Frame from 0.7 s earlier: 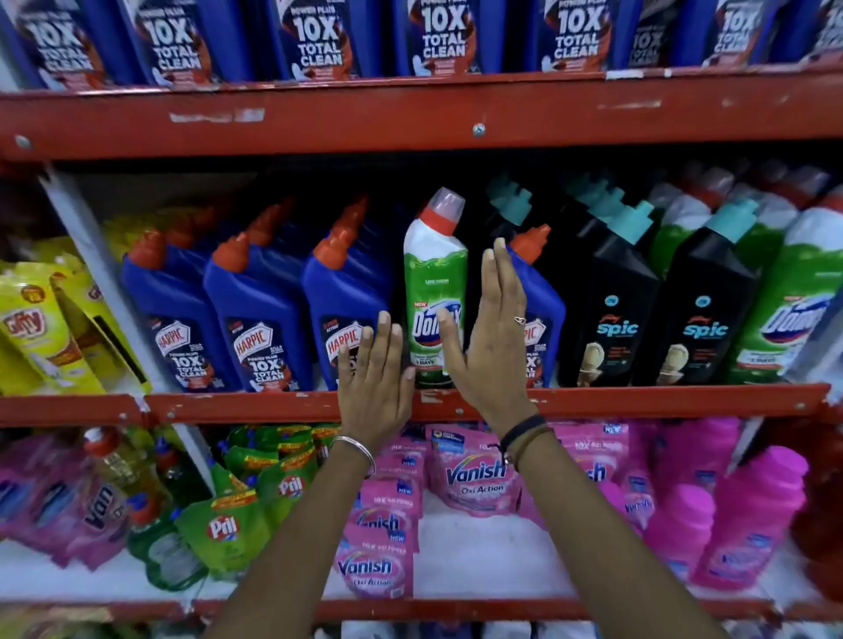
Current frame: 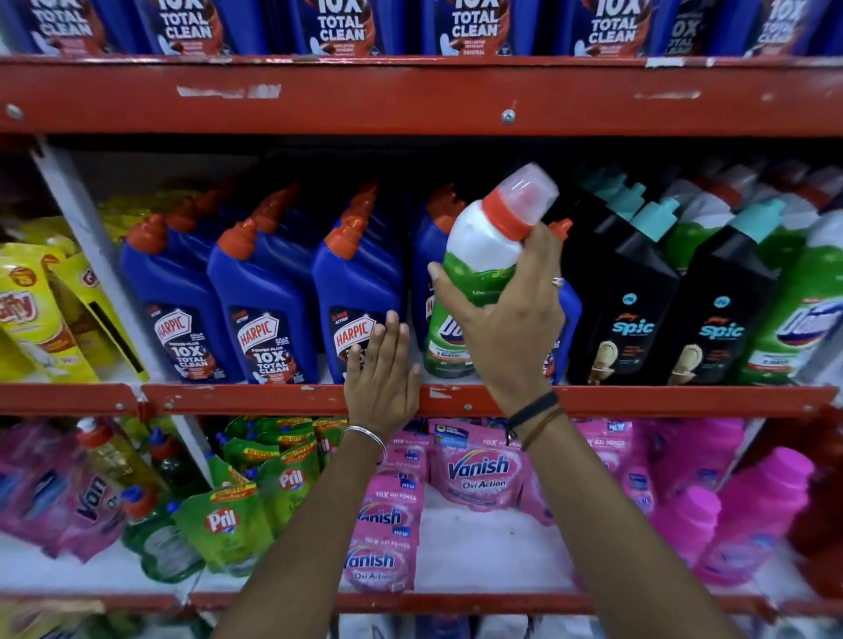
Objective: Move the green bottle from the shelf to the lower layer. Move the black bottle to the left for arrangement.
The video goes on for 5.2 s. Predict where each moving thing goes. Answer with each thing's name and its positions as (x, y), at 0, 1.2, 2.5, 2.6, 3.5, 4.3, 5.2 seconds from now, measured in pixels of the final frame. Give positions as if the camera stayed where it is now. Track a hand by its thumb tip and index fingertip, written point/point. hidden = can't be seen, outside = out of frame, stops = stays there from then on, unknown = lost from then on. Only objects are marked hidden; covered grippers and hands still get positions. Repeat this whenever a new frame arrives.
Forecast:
green and white Domex bottle: (479, 274) (492, 518) (495, 526) stops
blue Harpic bottle with orange cap: (565, 308) (565, 308) (456, 295) (447, 298) (457, 308) stops
black Spic bottle with teal cap: (715, 302) (715, 302) (715, 302) (715, 302) (717, 292) (700, 285) (529, 299)
right hand: (434, 258)/(519, 224) (466, 512)/(513, 478) (430, 265)/(481, 244) (422, 270)/(473, 251) (687, 247)/(782, 229) (675, 210)/(753, 194) (500, 251)/(558, 251)

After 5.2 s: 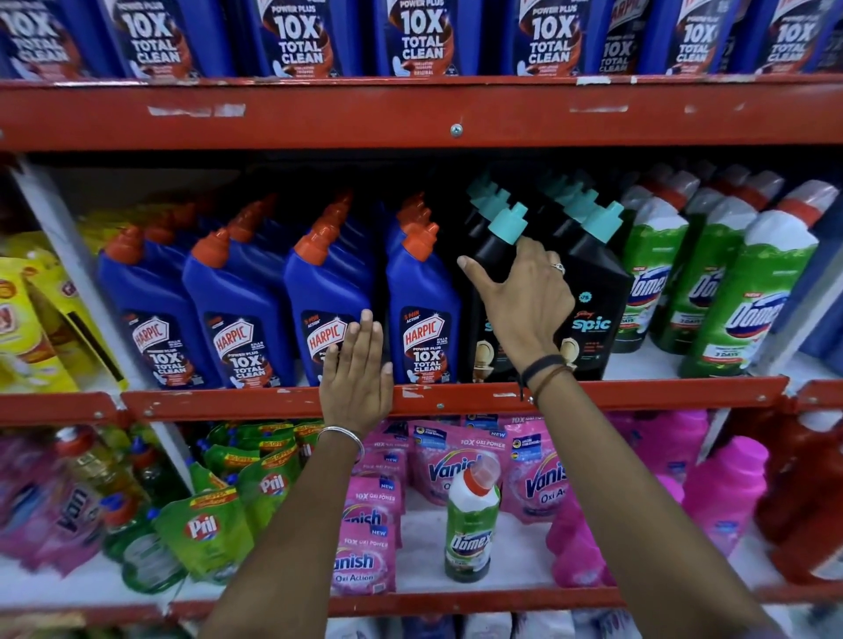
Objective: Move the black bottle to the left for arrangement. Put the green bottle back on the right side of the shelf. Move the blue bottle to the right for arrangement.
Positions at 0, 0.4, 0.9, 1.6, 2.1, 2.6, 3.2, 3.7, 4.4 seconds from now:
green and white Domex bottle: (472, 522) (472, 522) (468, 515) (555, 443) (718, 273) (677, 289) (685, 289) stops
left hand: (381, 359)/(366, 314) (384, 359)/(369, 316) (378, 354)/(360, 315) (381, 356)/(366, 313) (381, 357)/(364, 312) (381, 358)/(366, 312) (429, 340)/(408, 303) (437, 243)/(396, 207) (437, 270)/(398, 252)
right hand: (462, 255)/(517, 254) (485, 313)/(527, 296) (436, 512)/(498, 477) (522, 419)/(579, 404) (692, 228)/(776, 232) (655, 254)/(735, 250) (601, 305)/(663, 286) (457, 347)/(537, 301) (461, 354)/(545, 314)

